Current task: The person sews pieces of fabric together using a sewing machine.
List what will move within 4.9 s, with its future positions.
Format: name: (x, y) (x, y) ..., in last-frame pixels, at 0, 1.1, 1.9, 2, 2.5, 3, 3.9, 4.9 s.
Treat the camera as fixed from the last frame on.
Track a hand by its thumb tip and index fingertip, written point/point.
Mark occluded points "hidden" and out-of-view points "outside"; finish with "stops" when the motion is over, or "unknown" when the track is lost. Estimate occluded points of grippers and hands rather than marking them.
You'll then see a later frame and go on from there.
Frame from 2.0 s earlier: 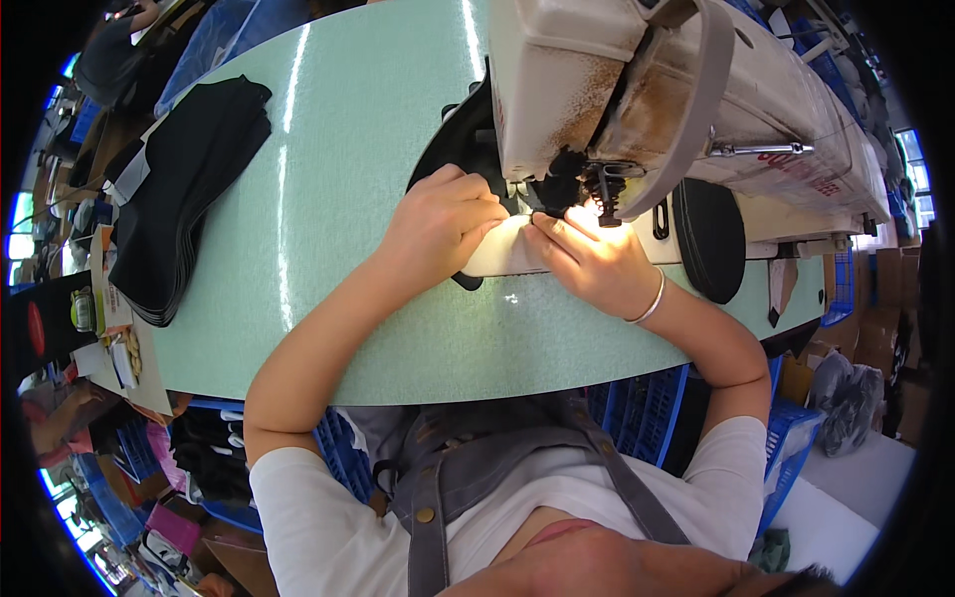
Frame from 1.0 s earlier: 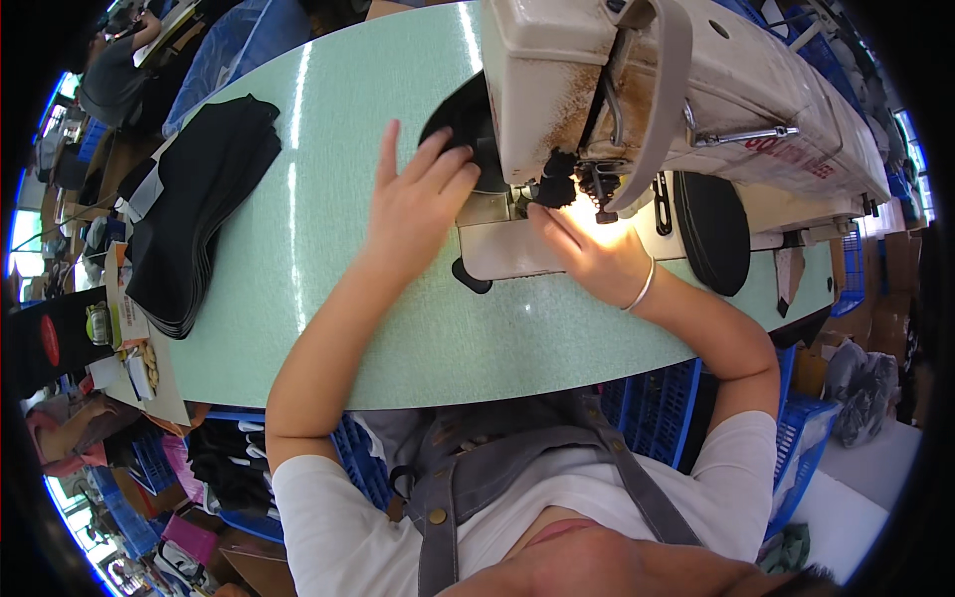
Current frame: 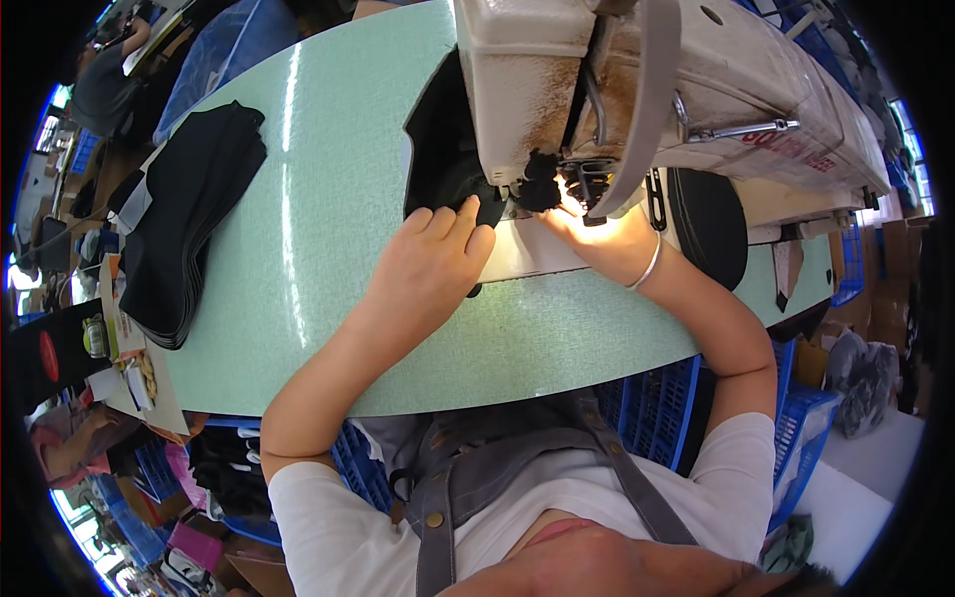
black fabric piece with grey lining: (445, 146) (459, 168) (458, 140) (457, 135) (456, 117) (424, 120) stops
large black notched fabric panel: (185, 201) (185, 201) (185, 201) (185, 201) (185, 201) (185, 201) (174, 211) (378, 254)
black oval fabric piece: (712, 224) (712, 224) (712, 224) (712, 224) (712, 224) (712, 224) (698, 236) (532, 265)
left hand: (460, 255)/(461, 252) (468, 273)/(488, 257) (474, 243)/(497, 223) (471, 238)/(491, 219) (484, 217)/(490, 197) (418, 208)/(420, 197) (172, 214)/(164, 211) (358, 240)/(343, 183)
right hand: (546, 220)/(540, 201) (568, 248)/(559, 234) (564, 232)/(536, 215) (559, 226)/(536, 211) (551, 208)/(538, 190) (601, 217)/(575, 197) (707, 169)/(689, 147) (578, 228)/(543, 206)

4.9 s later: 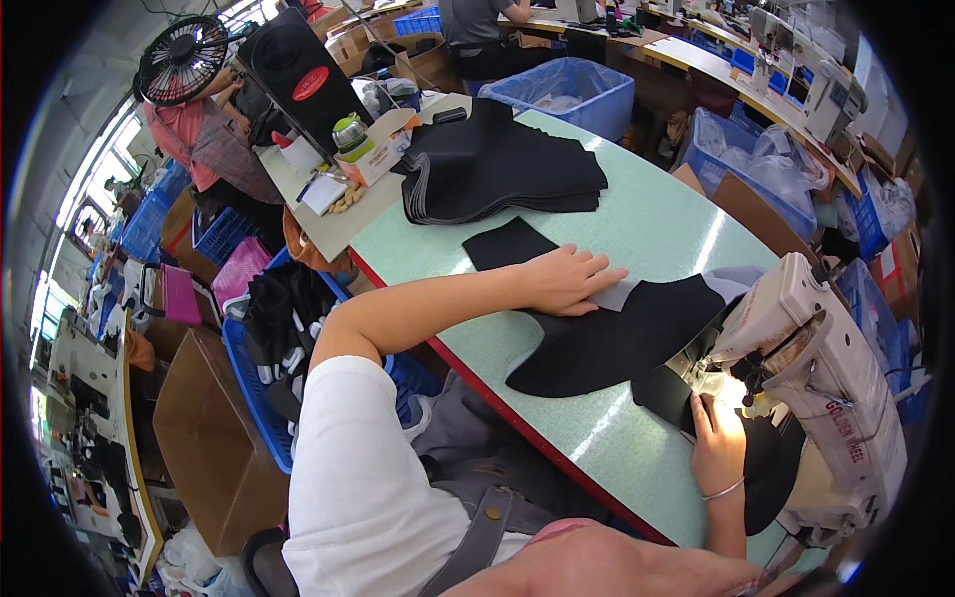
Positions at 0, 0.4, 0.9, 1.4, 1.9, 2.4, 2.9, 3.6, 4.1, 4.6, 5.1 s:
large black notched fabric panel: (597, 331) (603, 322) (599, 324) (584, 313) (588, 333) (559, 348) (549, 397) (570, 431) (576, 434) (584, 422) (585, 423)
black oval fabric piece: (689, 409) (685, 407) (706, 421) (707, 421) (709, 419) (716, 417) (738, 429) (750, 432) (755, 430) (760, 431) (754, 423)
left hand: (589, 312)/(617, 275) (586, 299)/(612, 270) (575, 290)/(587, 277) (602, 272)/(590, 268) (618, 296)/(637, 263) (636, 375)/(659, 323) (643, 385)/(671, 346) (628, 433)/(664, 391) (631, 436)/(669, 394) (642, 425)/(679, 382) (649, 424)/(671, 385)

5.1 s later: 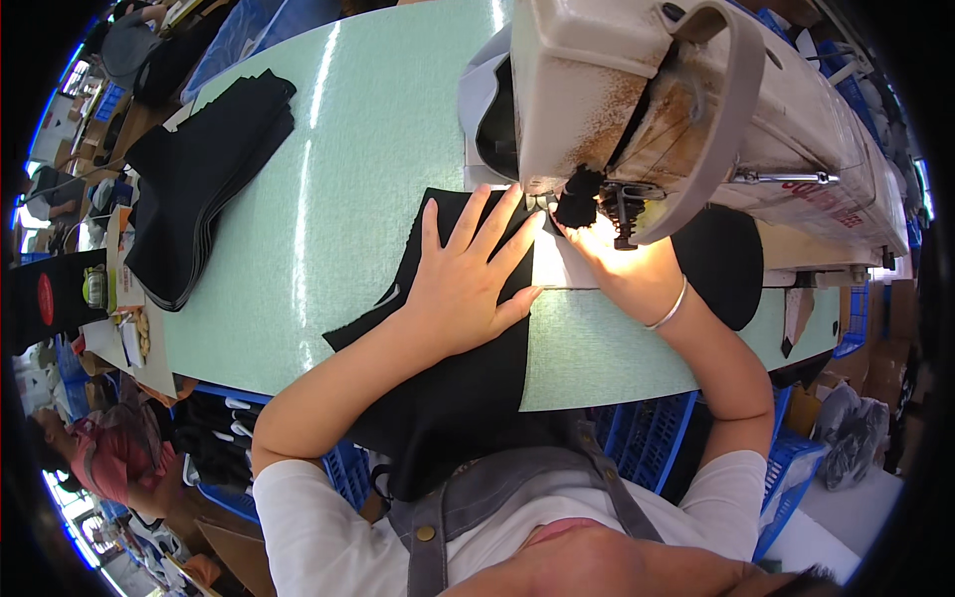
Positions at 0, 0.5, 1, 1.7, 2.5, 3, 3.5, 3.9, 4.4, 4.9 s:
large black notched fabric panel: (455, 355) (455, 356) (449, 348) (445, 308) (431, 254) (423, 231) (421, 200) (419, 176) (412, 154) (419, 138)
black oval fabric piece: (664, 251) (669, 252) (669, 256) (608, 317) (583, 297) (574, 273) (572, 250) (569, 219) (565, 225) (560, 212)
left hand: (531, 293)/(523, 232) (528, 293)/(518, 231) (515, 336)/(523, 228) (516, 344)/(518, 226) (499, 357)/(534, 281) (471, 387)/(489, 376) (483, 347)/(486, 341) (484, 311)/(485, 307) (494, 276)/(501, 273) (499, 253)/(522, 238)
right hand: (582, 241)/(571, 221) (579, 236)/(573, 217) (585, 240)/(583, 230) (574, 263)/(553, 224) (574, 278)/(553, 240) (580, 275)/(554, 245) (592, 260)/(559, 237) (588, 250)/(556, 229) (586, 244)/(557, 221) (583, 243)/(586, 234)

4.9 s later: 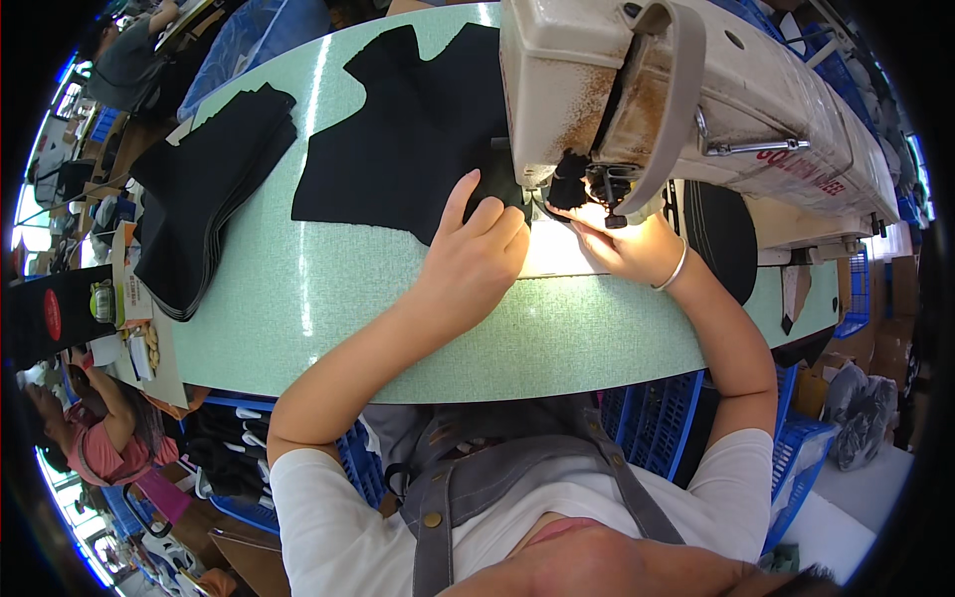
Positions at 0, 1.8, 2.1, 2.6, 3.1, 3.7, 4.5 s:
large black notched fabric panel: (418, 142) (427, 140) (419, 141) (416, 141) (404, 139) (424, 145) (423, 162)
black oval fabric piece: (555, 206) (567, 189) (561, 186) (554, 191) (543, 193) (560, 216) (554, 216)
left hand: (499, 247)/(520, 231) (505, 225)/(506, 224) (499, 219)/(507, 212) (499, 221)/(507, 212) (482, 223)/(501, 207) (488, 234)/(510, 217) (508, 241)/(518, 228)
right hand: (579, 234)/(581, 225) (599, 196)/(586, 192) (591, 192)/(576, 188) (590, 197)/(572, 192) (562, 201)/(553, 190) (575, 218)/(583, 214) (570, 233)/(560, 215)

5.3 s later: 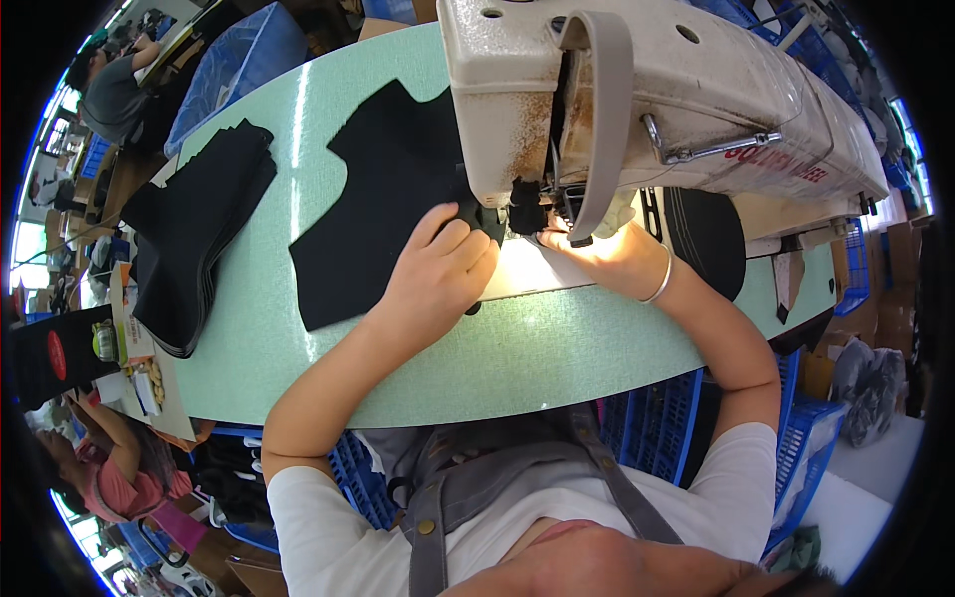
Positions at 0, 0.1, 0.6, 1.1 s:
right hand: (563, 250)/(547, 240) (559, 257)/(549, 245) (552, 257)/(531, 240) (549, 254)/(523, 233)

